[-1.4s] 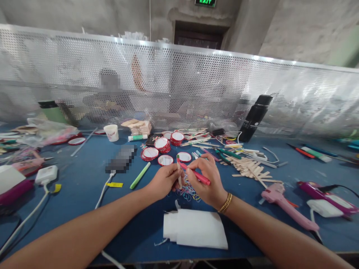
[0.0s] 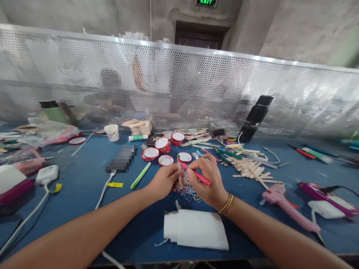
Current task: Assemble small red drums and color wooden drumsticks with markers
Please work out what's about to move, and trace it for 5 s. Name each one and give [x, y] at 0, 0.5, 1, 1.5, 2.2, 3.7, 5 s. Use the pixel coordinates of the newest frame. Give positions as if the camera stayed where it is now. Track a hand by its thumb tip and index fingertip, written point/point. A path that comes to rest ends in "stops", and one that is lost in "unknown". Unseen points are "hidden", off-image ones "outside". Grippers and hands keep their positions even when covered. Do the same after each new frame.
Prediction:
wooden craft stick with colored tip: [179, 171] [179, 171] [179, 171] [179, 171] [175, 166] [173, 163] [168, 157]
pink-red marker: [195, 173] [196, 174] [195, 173] [198, 165] [205, 153] [207, 151] [206, 143]
left hand: [187, 169]/[182, 179] [188, 168]/[182, 179] [187, 169]/[182, 179] [187, 168]/[183, 178] [182, 163]/[180, 172] [179, 160]/[178, 169] [180, 161]/[178, 162]
right hand: [191, 168]/[192, 173] [191, 168]/[192, 173] [190, 168]/[191, 173] [191, 162]/[189, 162] [197, 155]/[197, 150] [209, 156]/[201, 150] [199, 152]/[198, 146]

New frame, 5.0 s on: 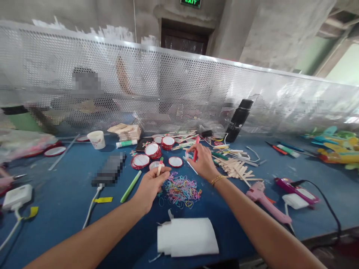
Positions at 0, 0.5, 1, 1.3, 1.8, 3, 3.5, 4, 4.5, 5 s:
wooden craft stick with colored tip: [160, 168] [161, 169] [150, 160] [151, 160] [155, 161] [159, 166] [160, 167] stops
pink-red marker: [196, 149] [183, 166] [174, 173] [172, 175] [180, 174] [204, 158] [207, 161] stops
small translucent marker cap: [187, 154] [170, 169] [159, 161] [159, 161] [164, 163] hidden hidden hidden hidden hidden
left hand: [172, 172]/[170, 171] [175, 170]/[169, 176] [162, 159]/[161, 165] [163, 160]/[163, 164] [168, 162]/[162, 170] [166, 169]/[167, 167] [166, 169]/[168, 168] [165, 168]/[169, 168] stops
right hand: [190, 159]/[189, 153] [172, 176]/[175, 167] [174, 183]/[167, 186] [172, 186]/[166, 189] [173, 179]/[172, 171] [198, 158]/[200, 161] [198, 158]/[202, 159] [197, 156]/[192, 151] [194, 157]/[189, 151] [193, 155]/[189, 153]

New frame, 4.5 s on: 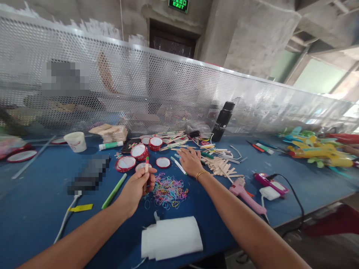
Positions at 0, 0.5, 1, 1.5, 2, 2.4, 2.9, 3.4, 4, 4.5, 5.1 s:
right hand: [181, 158]/[177, 152] [180, 156]/[177, 154] [196, 154]/[191, 153] [192, 156]/[188, 156] [190, 156]/[188, 157] [185, 157]/[181, 154] [186, 156]/[181, 156] [192, 156]/[191, 158] [186, 163]/[189, 165] [189, 164]/[189, 165] [189, 153]/[186, 149]

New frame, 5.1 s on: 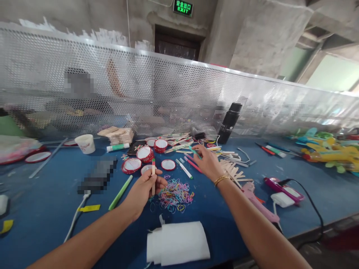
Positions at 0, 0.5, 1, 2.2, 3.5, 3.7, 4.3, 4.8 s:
mint green marker: [194, 150] [186, 180] [175, 185] stops
left hand: [161, 174]/[161, 174] [165, 174]/[166, 179] [169, 179]/[162, 190] [168, 178]/[164, 188] [167, 179]/[162, 189] [167, 179]/[162, 189] [167, 178]/[162, 188] [168, 177]/[165, 187]
right hand: [195, 155]/[192, 152] [177, 176]/[176, 173] [171, 180]/[170, 182] stops

